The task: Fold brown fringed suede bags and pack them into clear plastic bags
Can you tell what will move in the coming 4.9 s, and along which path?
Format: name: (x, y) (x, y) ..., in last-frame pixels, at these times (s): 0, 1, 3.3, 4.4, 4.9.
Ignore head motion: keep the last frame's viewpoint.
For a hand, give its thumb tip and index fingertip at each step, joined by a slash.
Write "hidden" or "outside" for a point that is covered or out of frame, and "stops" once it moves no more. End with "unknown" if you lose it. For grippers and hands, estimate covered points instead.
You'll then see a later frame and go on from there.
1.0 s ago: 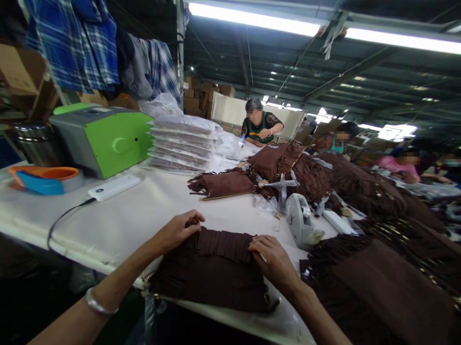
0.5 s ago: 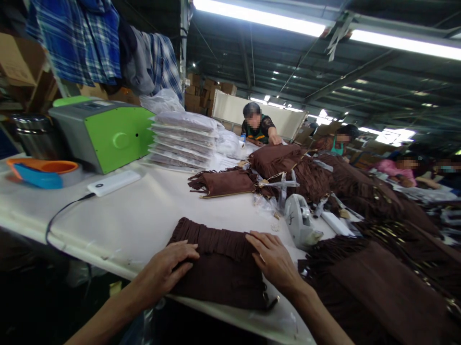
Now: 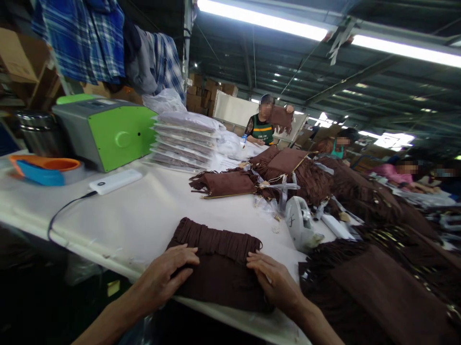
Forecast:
brown fringed suede bag: (218, 265) (213, 258) hidden (215, 275) (226, 275)
brown fringed suede bag: (227, 182) (227, 182) hidden (296, 159) (296, 159)
small translucent wrapping sheet: (267, 206) (267, 206) (267, 206) (267, 216) (245, 249)
left hand: (189, 271)/(198, 266) (198, 268)/(204, 231) (223, 177)/(224, 179) (215, 181)/(215, 183) (189, 306)/(210, 252)
right hand: (258, 273)/(248, 271) (226, 276)/(228, 238) unknown

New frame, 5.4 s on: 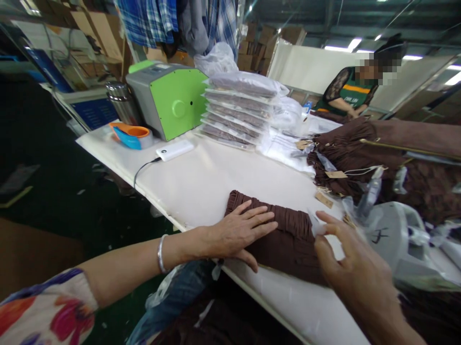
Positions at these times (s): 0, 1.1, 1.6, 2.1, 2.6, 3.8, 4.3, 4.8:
brown fringed suede bag: (281, 240) (276, 244) (272, 236) (282, 229) (295, 221) (290, 218) (277, 214) (279, 209)
small translucent wrapping sheet: (323, 230) (290, 238) (290, 238) (290, 238) (290, 238) (290, 238) (298, 209) (276, 206)
left hand: (262, 264)/(277, 224) (161, 295)/(185, 278) (201, 278)/(208, 256) (233, 240)/(235, 230) (237, 219)/(235, 217) (269, 245)/(268, 242) (246, 242)/(243, 244) (230, 223)/(224, 215)
right hand: (317, 238)/(314, 236) (208, 276)/(199, 246) (256, 253)/(256, 247) (297, 271)/(299, 271) (303, 258)/(300, 258) (331, 229)/(332, 223) (316, 233)/(308, 217) (281, 213)/(276, 205)

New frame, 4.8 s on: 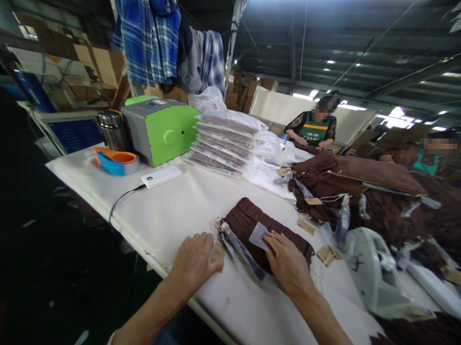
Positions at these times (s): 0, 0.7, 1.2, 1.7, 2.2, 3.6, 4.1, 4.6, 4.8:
brown fringed suede bag: (267, 240) (268, 251) (266, 248) (264, 250) (259, 249) (252, 238) stops
small translucent wrapping sheet: (264, 238) (277, 250) (276, 252) (277, 253) (264, 248) stops
left hand: (217, 259)/(211, 250) (217, 231)/(211, 229) (239, 202)/(238, 205) (217, 203)/(224, 196) (225, 201)/(227, 198) (253, 179)/(254, 181) (251, 176)/(251, 179) (254, 179)/(254, 182) (255, 178)/(255, 181)
right hand: (268, 245)/(264, 236) (244, 255)/(237, 233) (237, 261)/(238, 231) (238, 263)/(243, 226) (286, 232)/(286, 219) (292, 197)/(287, 197) (323, 194)/(322, 198) (322, 196)/(323, 197) (283, 194)/(280, 189)

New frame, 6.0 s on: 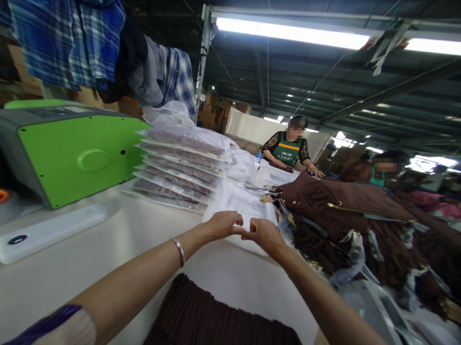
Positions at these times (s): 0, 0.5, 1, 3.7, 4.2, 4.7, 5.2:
brown fringed suede bag: (220, 321) (220, 321) (220, 321) outside outside outside outside
clear plastic bag with printed text: (241, 213) (239, 220) (249, 230) (233, 299) (232, 314) (231, 336) outside
left hand: (242, 232)/(238, 226) (243, 223)/(242, 219) (202, 218)/(203, 222) outside unknown
right hand: (243, 234)/(252, 235) (256, 227)/(254, 228) (300, 264)/(305, 270) unknown

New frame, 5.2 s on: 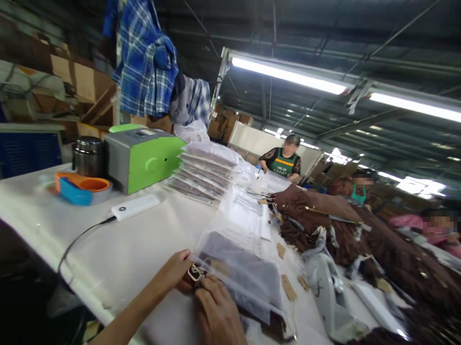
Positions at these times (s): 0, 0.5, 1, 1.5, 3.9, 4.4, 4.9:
brown fringed suede bag: (241, 280) (240, 275) (238, 268) (239, 266) hidden (236, 276) (230, 274)
clear plastic bag with printed text: (241, 264) (239, 259) (235, 259) (236, 261) (236, 274) (226, 301) (228, 299)
left hand: (198, 257)/(195, 263) (194, 259)/(195, 267) (196, 296)/(193, 294) (277, 319)/(284, 309) (212, 304)/(209, 308) outside (156, 298)/(169, 289)
right hand: (202, 302)/(195, 291) (213, 277)/(202, 262) (219, 301)/(211, 289) (285, 303)/(284, 302) unknown

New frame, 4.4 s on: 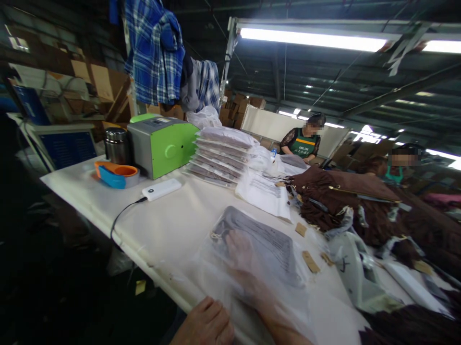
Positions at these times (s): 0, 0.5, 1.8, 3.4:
clear plastic bag with printed text: (249, 268) (250, 267) (251, 267) (247, 257)
left hand: (228, 320)/(228, 322) (187, 262)/(196, 256) (256, 270)/(261, 245) unknown

